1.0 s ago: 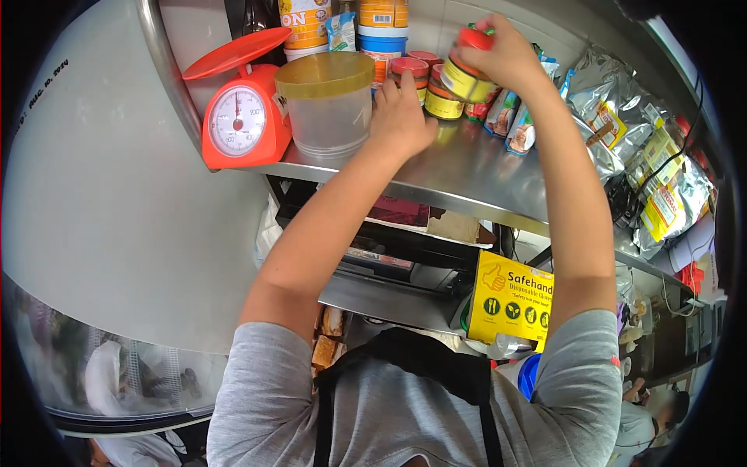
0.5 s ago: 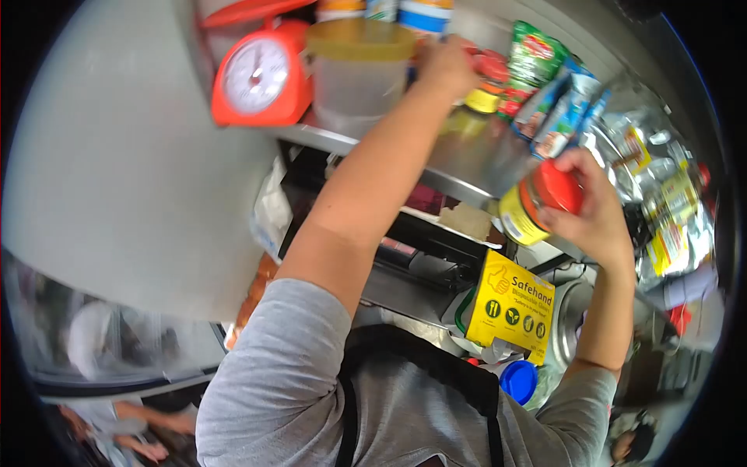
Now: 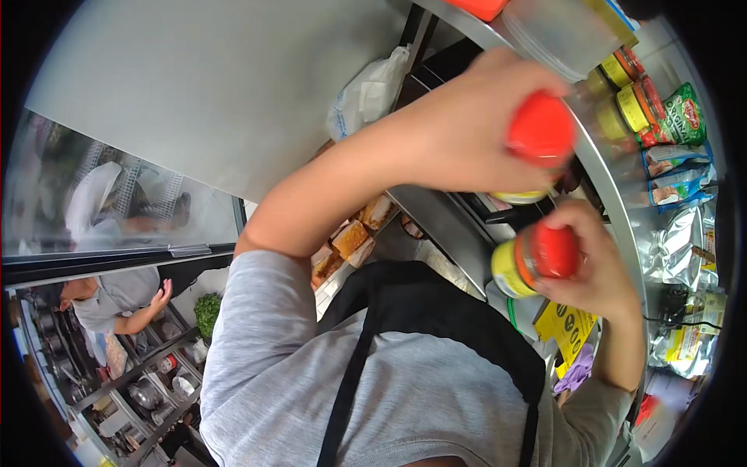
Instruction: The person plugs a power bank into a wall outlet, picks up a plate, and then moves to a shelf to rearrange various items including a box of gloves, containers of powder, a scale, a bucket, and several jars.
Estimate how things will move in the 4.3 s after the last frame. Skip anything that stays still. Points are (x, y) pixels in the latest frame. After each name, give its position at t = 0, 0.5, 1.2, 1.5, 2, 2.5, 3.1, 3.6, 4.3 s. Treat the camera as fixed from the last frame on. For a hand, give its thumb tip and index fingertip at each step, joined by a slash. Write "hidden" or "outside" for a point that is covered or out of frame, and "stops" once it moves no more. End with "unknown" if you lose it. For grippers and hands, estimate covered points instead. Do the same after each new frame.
red-lidded jar with yellow label: (535, 259) (405, 186) (409, 169) stops
red-lidded jar with yellow label: (533, 146) (389, 152) (384, 146) stops
red-lidded jar with yellow label: (640, 105) (640, 105) (638, 108) (632, 121) (529, 203) (460, 196) (437, 195) stops
red-lidded jar with yellow label: (621, 67) (621, 67) (621, 67) (621, 67) (621, 65) (615, 74) (500, 265) (448, 221) (453, 218)
left hand: (532, 177)/(557, 95) (394, 166)/(391, 135) (416, 188)/(395, 147) (477, 188)/(459, 133) (536, 248)/(544, 159) (462, 217)/(458, 176) (440, 217)/(433, 183) (443, 241)/(441, 208) (436, 235)/(438, 204)
right hand: (546, 285)/(556, 222) (416, 198)/(410, 170) (641, 83)/(657, 85) (637, 102)/(651, 94) (647, 81)/(653, 73) (615, 67)/(631, 49) (522, 280)/(516, 237) (451, 236)/(457, 204) (632, 74)/(646, 75)

